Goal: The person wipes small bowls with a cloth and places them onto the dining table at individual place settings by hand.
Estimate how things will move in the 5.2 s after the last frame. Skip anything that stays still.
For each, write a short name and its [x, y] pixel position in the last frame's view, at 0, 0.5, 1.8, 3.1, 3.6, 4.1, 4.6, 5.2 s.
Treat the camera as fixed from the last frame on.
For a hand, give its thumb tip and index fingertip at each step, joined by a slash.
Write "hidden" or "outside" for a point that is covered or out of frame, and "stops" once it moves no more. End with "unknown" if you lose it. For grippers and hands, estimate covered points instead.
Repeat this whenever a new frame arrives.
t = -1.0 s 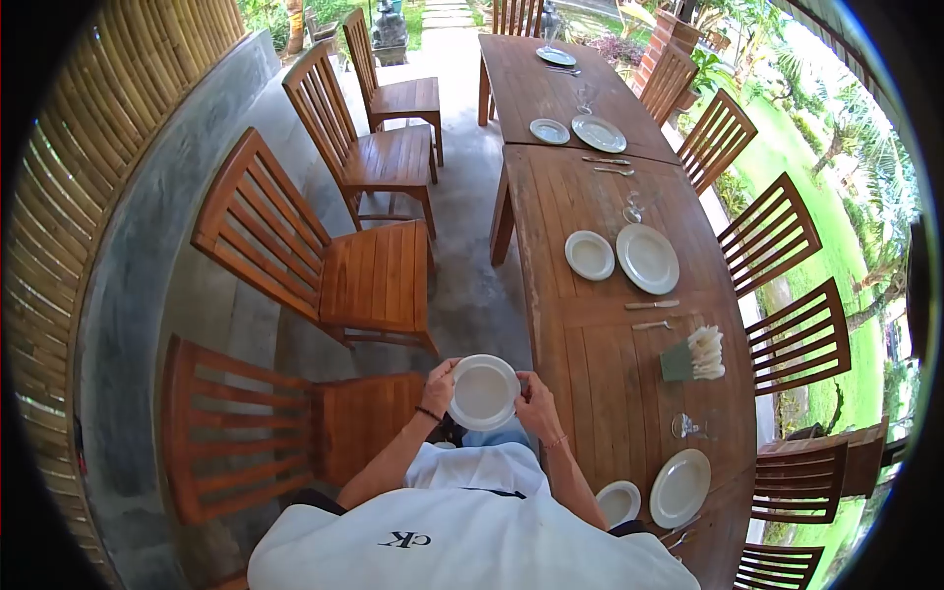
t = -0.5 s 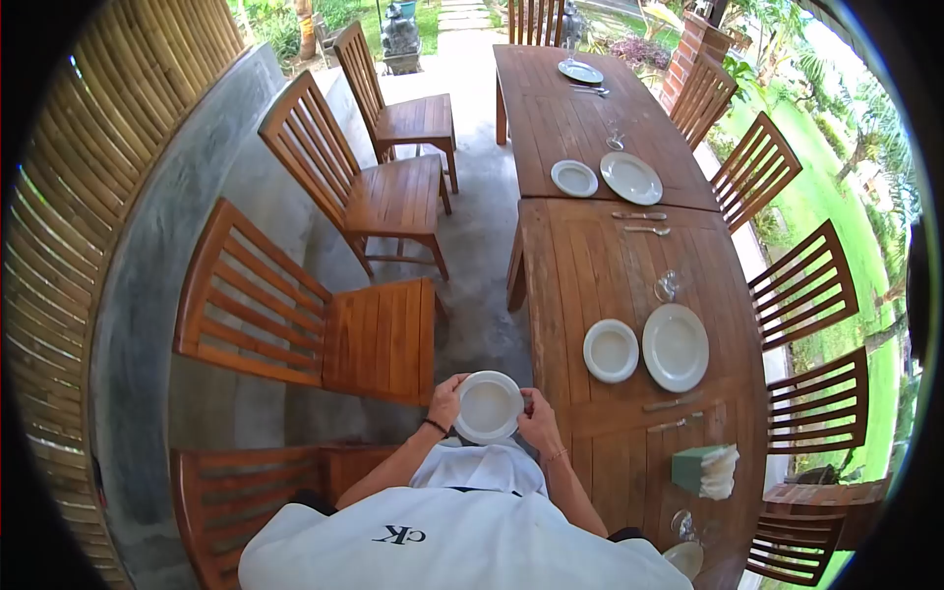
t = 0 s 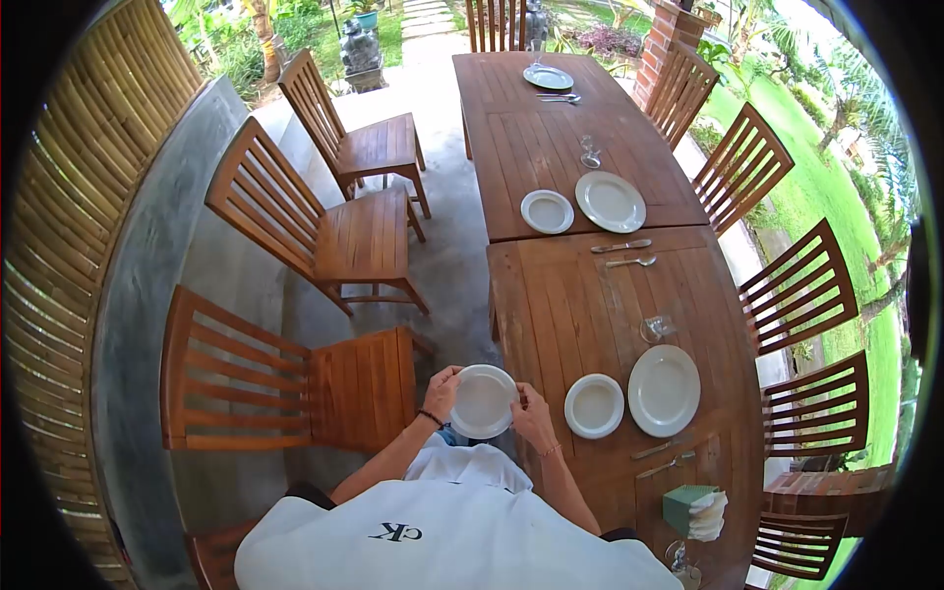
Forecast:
small white bowl: [481, 401] [452, 281] [458, 111] [505, 80] stops
left hand: [458, 376]/[468, 373] [429, 268]/[439, 261] [442, 105]/[451, 106] [507, 71]/[511, 71] [508, 70]/[511, 70] [504, 67]/[508, 67] [498, 62]/[501, 62] [499, 97]/[501, 99]
right hand: [513, 401]/[511, 389] [480, 281]/[477, 268] [475, 101]/[476, 105] [505, 86]/[515, 87] [506, 86]/[516, 87] [502, 85]/[512, 87] [494, 91]/[502, 94] [487, 115]/[495, 119]

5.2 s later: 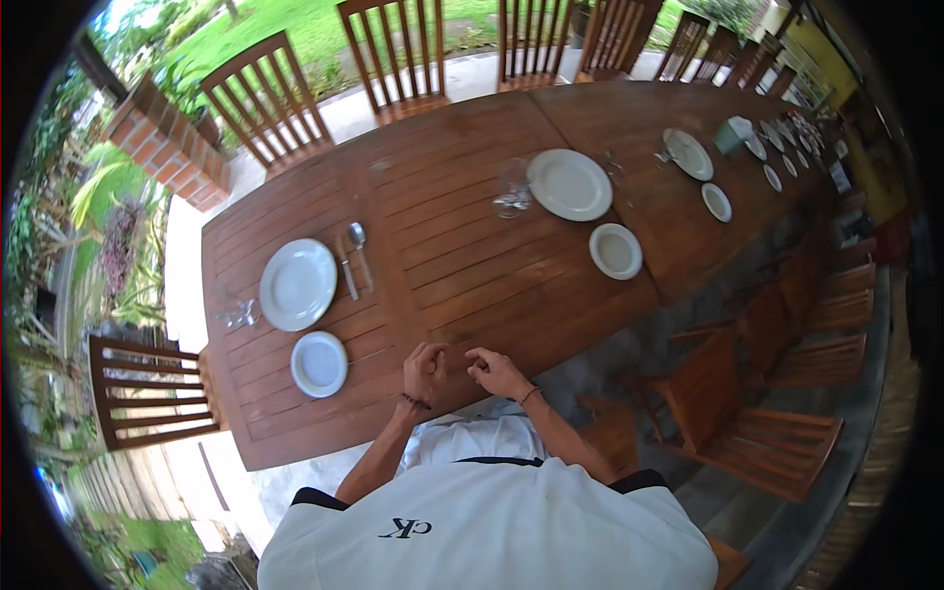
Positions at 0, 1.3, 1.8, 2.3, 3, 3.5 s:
left hand: [441, 352]/[444, 349] [694, 311]/[695, 312] [740, 294]/[740, 293] [830, 252]/[825, 252] [853, 156]/[856, 164] [858, 158]/[860, 163]
right hand: [472, 368]/[471, 354] [694, 320]/[694, 315] [730, 307]/[728, 302] [764, 306]/[761, 306] [791, 269]/[789, 272] [800, 252]/[799, 253]

